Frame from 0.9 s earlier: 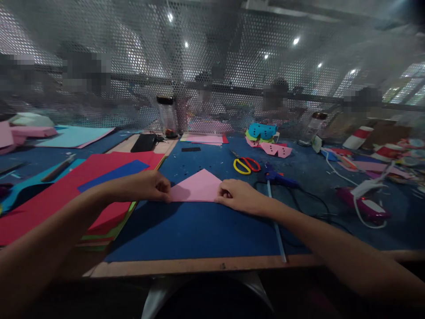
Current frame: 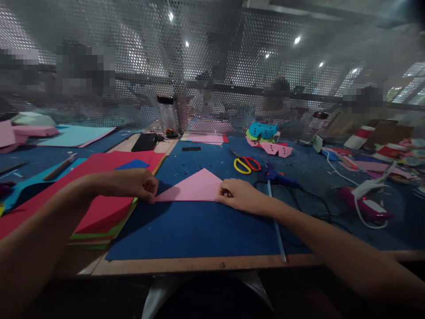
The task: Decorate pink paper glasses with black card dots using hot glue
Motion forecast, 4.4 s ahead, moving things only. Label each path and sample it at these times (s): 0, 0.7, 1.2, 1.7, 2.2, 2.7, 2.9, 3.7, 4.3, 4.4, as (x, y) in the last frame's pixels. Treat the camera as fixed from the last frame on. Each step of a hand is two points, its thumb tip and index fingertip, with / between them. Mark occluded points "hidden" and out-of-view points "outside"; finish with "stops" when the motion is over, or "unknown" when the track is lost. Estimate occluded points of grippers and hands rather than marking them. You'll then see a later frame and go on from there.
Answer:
left hand: (153, 198)/(149, 201) (182, 203)/(184, 203) (192, 195)/(182, 198) (191, 196)/(192, 197) (190, 198)/(208, 201) (192, 199)/(211, 201) stops
right hand: (218, 199)/(223, 200) (218, 199)/(222, 200) (218, 198)/(222, 199) (216, 198)/(222, 200) (216, 198)/(222, 199) (219, 198)/(222, 199) (223, 199)/(225, 199) (231, 199)/(229, 198) (233, 201)/(233, 200) (234, 200)/(233, 199)

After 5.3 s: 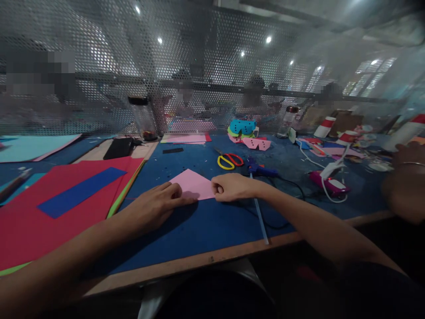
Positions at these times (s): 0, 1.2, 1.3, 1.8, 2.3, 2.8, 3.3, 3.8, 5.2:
left hand: (176, 202)/(198, 200) (176, 202)/(198, 199) (176, 201)/(198, 199) (176, 201)/(198, 199) (176, 201)/(198, 199) (176, 201)/(198, 200) (176, 201)/(198, 200) (193, 196)/(195, 198) (179, 196)/(181, 196)
right hand: (220, 197)/(217, 195) (223, 196)/(218, 195) (223, 196)/(218, 194) (225, 196)/(220, 193) (233, 194)/(223, 192) (237, 191)/(225, 192) (219, 195)/(217, 193) (213, 196)/(215, 195) (214, 195)/(215, 195)

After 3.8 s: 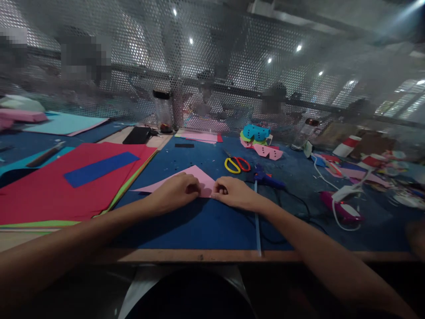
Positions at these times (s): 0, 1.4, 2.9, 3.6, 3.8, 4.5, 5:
left hand: (195, 192)/(197, 194) (181, 190)/(184, 190) (173, 191)/(173, 191) (169, 190)/(170, 191) (167, 190)/(167, 191) (165, 189)/(165, 190) (163, 189)/(162, 190)

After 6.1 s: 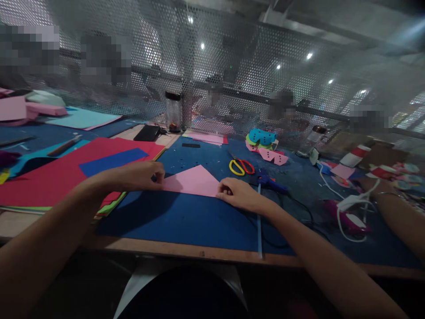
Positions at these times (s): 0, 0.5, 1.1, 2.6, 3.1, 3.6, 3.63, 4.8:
left hand: (161, 185)/(159, 186) (156, 184)/(154, 187) (153, 183)/(150, 186) (168, 189)/(170, 189) (178, 184)/(178, 186) (183, 184)/(179, 184) (183, 184)/(180, 184) (178, 183)/(171, 183)

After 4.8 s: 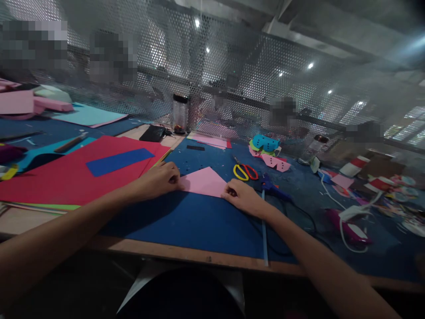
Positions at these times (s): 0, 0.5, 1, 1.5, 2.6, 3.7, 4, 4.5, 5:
left hand: (184, 185)/(176, 184) (179, 184)/(174, 183) (173, 184)/(175, 181) (164, 183)/(175, 182) (171, 193)/(182, 195) (171, 196)/(185, 195) (171, 195)/(188, 194) stops

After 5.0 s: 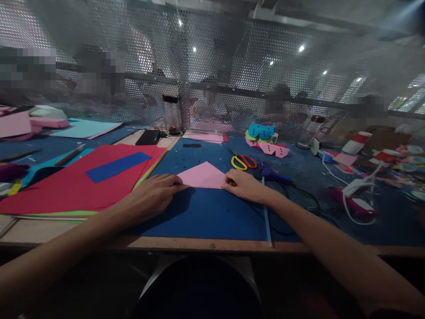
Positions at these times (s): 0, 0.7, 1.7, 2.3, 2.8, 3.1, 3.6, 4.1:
left hand: (172, 191)/(188, 189) (172, 190)/(190, 189) (174, 189)/(195, 188) (177, 188)/(203, 187) (178, 188)/(203, 187) (176, 187)/(203, 187) (174, 185)/(201, 186) (175, 182)/(196, 185)
right hand: (223, 186)/(227, 187) (224, 186)/(227, 187) (223, 186)/(227, 186) (223, 186)/(226, 186) (229, 186)/(226, 186) (236, 187)/(228, 186) (245, 188)/(229, 187) (250, 187)/(231, 185)

